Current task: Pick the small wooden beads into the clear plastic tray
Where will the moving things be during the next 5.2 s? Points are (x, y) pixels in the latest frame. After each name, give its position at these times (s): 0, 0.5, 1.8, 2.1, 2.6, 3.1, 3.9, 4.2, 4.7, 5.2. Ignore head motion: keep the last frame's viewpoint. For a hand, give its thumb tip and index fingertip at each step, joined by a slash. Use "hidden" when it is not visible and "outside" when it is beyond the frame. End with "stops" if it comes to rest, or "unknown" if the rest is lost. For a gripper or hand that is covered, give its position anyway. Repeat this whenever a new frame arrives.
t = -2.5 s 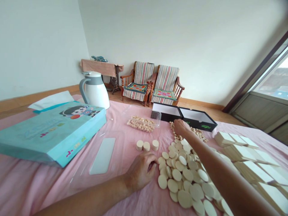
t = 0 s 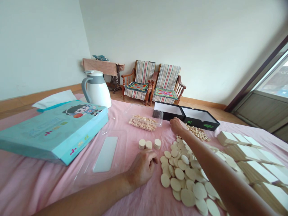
small wooden bead: hidden (170, 117) (166, 111) (161, 110) hidden hidden hidden hidden hidden hidden
right hand: (173, 126)/(171, 126) (172, 119)/(170, 118) (167, 112)/(165, 111) (163, 110)/(160, 109) (175, 127)/(172, 126) (175, 126)/(173, 124) (181, 124)/(179, 123) (183, 128)/(180, 127) (165, 112)/(164, 110) (178, 124)/(176, 123)

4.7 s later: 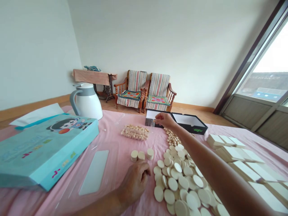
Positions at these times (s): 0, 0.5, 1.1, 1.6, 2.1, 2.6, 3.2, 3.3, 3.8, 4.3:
right hand: (157, 120)/(156, 118) (171, 131)/(169, 130) (164, 126)/(162, 125) (166, 130)/(164, 129) (168, 135)/(165, 134) (154, 120)/(153, 117) (166, 130)/(162, 130) (163, 125)/(160, 124) (163, 128)/(161, 129) (167, 136)/(164, 135)

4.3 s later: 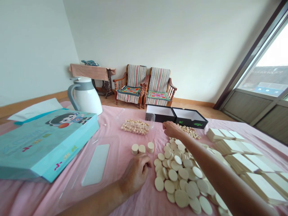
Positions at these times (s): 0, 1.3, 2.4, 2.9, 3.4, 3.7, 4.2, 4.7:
small wooden bead: hidden hidden (149, 134) (152, 112) hidden hidden hidden hidden
right hand: (167, 130)/(164, 130) (174, 132)/(171, 132) (151, 135)/(152, 137) (154, 114)/(153, 112) (172, 137)/(169, 137) (170, 136)/(168, 135) (161, 118)/(160, 118) (177, 132)/(174, 132)

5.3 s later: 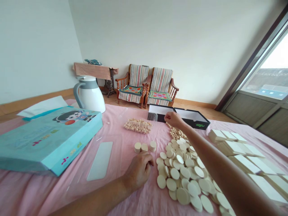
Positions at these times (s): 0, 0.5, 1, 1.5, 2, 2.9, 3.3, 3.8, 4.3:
left hand: (146, 166)/(153, 169) (145, 166)/(154, 168) (146, 167)/(153, 169) (146, 166)/(154, 169) (146, 166)/(153, 169) (146, 165)/(154, 169) (146, 167)/(154, 170) (152, 163)/(161, 166) (176, 135)/(180, 137)
right hand: (166, 120)/(164, 121) (171, 134)/(169, 132) (162, 118)/(159, 115) (174, 136)/(171, 133) (164, 123)/(162, 121) (173, 137)/(170, 135) (159, 114)/(158, 113) (193, 143)/(190, 143) (212, 146)/(210, 145)

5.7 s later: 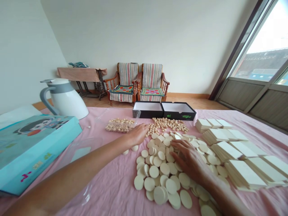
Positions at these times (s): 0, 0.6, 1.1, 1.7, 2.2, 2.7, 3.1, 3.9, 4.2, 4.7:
left hand: (144, 133)/(150, 130) (145, 130)/(148, 131) (126, 114)/(129, 113) (153, 127)/(154, 129) (127, 112)/(128, 113) (145, 125)/(147, 127) (147, 129)/(149, 129) (146, 125)/(147, 128) (150, 130)/(152, 131) (142, 123)/(144, 124)
right hand: (173, 152)/(170, 145) (177, 148)/(174, 146) (176, 149)/(172, 146) (179, 147)/(175, 145) (178, 148)/(174, 146) (178, 149)/(174, 147) (178, 148)/(175, 148) (177, 149)/(173, 148) (180, 147)/(176, 146) (179, 148)/(176, 147)

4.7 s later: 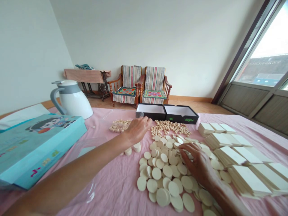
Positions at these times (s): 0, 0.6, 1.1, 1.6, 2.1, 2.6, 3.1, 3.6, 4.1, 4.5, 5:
left hand: (146, 125)/(148, 126) (152, 131)/(154, 132) (154, 128)/(156, 129) (148, 129)/(150, 131) (153, 137)/(156, 138) (144, 121)/(145, 122) (153, 136)/(155, 136) (140, 117)/(140, 118) unknown

